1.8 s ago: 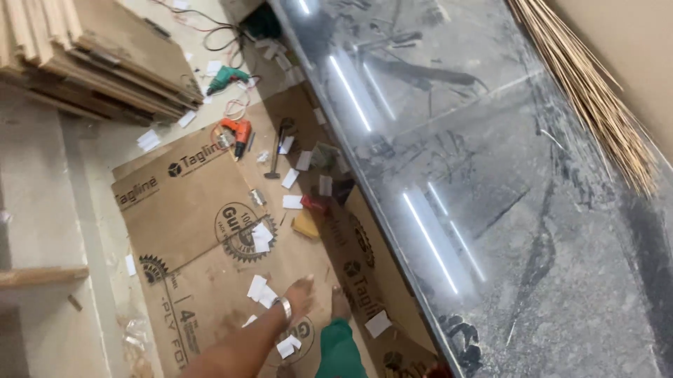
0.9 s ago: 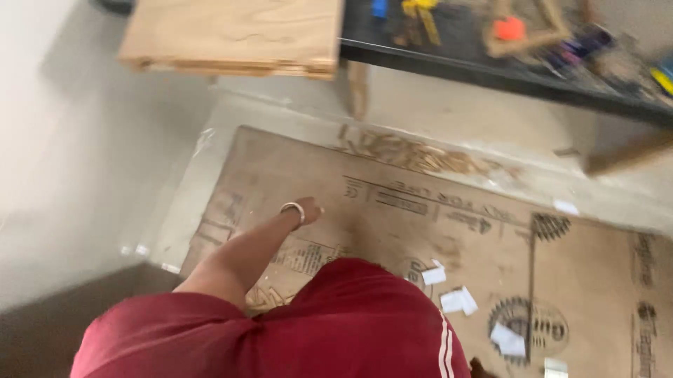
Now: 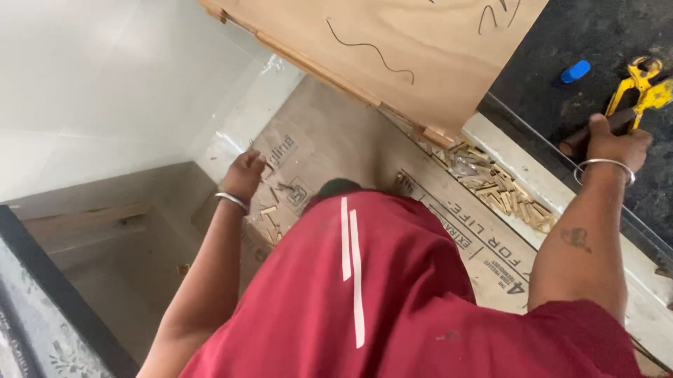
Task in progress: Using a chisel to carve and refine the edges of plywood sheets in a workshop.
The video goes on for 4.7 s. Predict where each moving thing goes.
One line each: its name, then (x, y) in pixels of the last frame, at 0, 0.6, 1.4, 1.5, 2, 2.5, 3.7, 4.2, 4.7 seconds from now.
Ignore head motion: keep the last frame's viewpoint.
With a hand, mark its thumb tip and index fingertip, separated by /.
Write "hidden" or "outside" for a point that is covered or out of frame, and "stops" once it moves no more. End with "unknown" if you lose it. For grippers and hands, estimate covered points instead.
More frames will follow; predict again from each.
chisel with yellow blade and dark handle: (634, 111) (612, 173) (518, 131) (527, 135) (514, 146) (443, 138) (428, 104) (448, 102) (441, 90)
plywood sheet marked 24: (394, 53) (368, 2) outside outside outside outside outside stops
left hand: (266, 165)/(265, 169) (254, 4)/(251, 8) outside outside outside outside outside outside outside
right hand: (600, 125)/(639, 133) (575, 166)/(601, 167) (504, 131)/(519, 140) (503, 133)/(515, 143) (489, 147)/(498, 150) (419, 150)/(430, 153) (394, 119)/(413, 132) (421, 132)/(417, 124) (409, 120)/(411, 114)

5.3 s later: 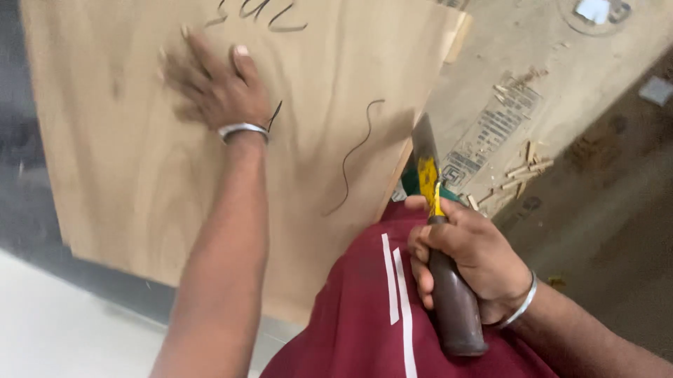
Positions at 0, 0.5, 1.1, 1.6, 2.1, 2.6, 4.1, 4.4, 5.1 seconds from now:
chisel with yellow blade and dark handle: (437, 220) (433, 185) (438, 178) (447, 197) (470, 193) (531, 169) (453, 38) (444, 70) (445, 34)
plywood sheet marked 24: (231, 142) (242, 111) (257, 68) (263, 53) (294, 112) (305, 91) (283, 67) (282, 68) (315, 54)
right hand: (425, 227)/(412, 202) (408, 194)/(409, 180) (416, 187)/(415, 178) (427, 206)/(422, 190) (450, 195)/(447, 177) (522, 176)/(501, 163) (472, 53)/(477, 42) (475, 98)/(473, 86) (478, 60)/(471, 47)

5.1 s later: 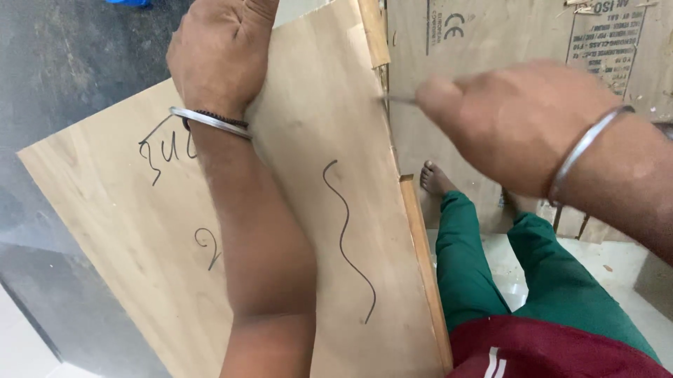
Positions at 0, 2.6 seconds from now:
chisel with yellow blade and dark handle: (405, 101) (420, 190)
right hand: (468, 117)/(453, 99) (484, 212)/(465, 192)

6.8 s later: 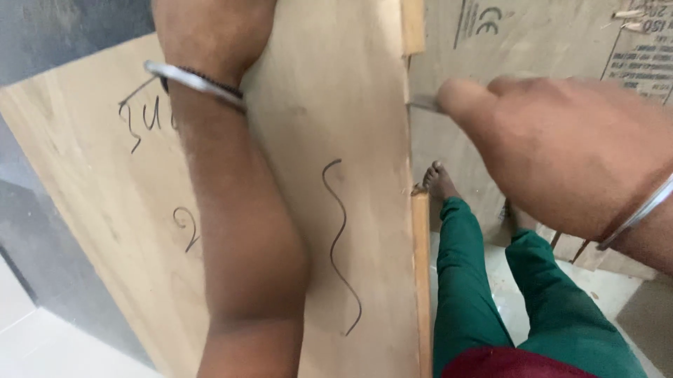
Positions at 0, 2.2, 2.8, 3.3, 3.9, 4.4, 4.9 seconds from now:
chisel with yellow blade and dark handle: (426, 103) (421, 112) (419, 126) (444, 131) (418, 109) (397, 167) (404, 170)
plywood sheet marked 24: hidden (225, 187) (204, 183) (206, 173) (201, 179) (190, 179) (194, 176)
right hand: (498, 149)/(477, 110) (489, 153)/(467, 111) (470, 142)/(452, 120) (497, 153)/(470, 127) (455, 144)/(453, 117) (457, 203)/(437, 163) (459, 211)/(439, 173)

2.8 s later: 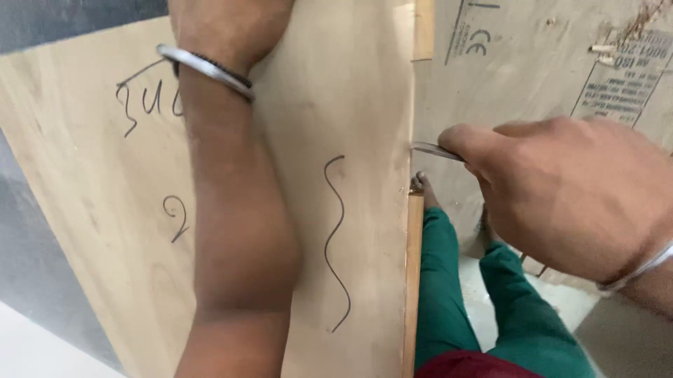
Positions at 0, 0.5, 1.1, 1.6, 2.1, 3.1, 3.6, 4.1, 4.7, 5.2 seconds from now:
chisel with yellow blade and dark handle: (440, 151) (464, 157) (440, 136) (415, 189) (423, 191) (431, 99) (452, 124) (419, 209) (424, 196) (417, 193)
plywood sheet marked 24: (221, 194) (222, 184) (218, 191) (208, 190) (213, 187) (211, 202) (211, 208) (210, 210) hidden hidden
right hand: (490, 170)/(471, 147) (515, 182)/(488, 155) (475, 171)/(472, 145) (475, 226)/(454, 187) (476, 234)/(456, 196) (480, 131)/(477, 109) (476, 154)/(486, 143) (473, 242)/(459, 220) (466, 232)/(461, 203) (470, 201)/(455, 173)

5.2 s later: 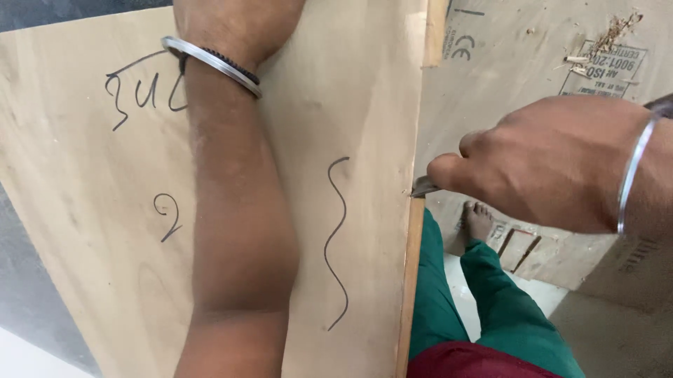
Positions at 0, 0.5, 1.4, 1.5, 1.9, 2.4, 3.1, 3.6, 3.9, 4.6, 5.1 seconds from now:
chisel with yellow blade and dark handle: (427, 186) (525, 203) outside outside outside outside outside outside (446, 99) (434, 150) (444, 157)
plywood sheet marked 24: hidden (213, 208) (190, 260) (188, 262) (206, 278) (197, 257) (295, 215) stops
right hand: (480, 194)/(463, 168) (634, 252)/(627, 229) outside/(662, 159) outside outside outside outside outside outside/(426, 63) (483, 115)/(455, 163) (486, 140)/(465, 179)

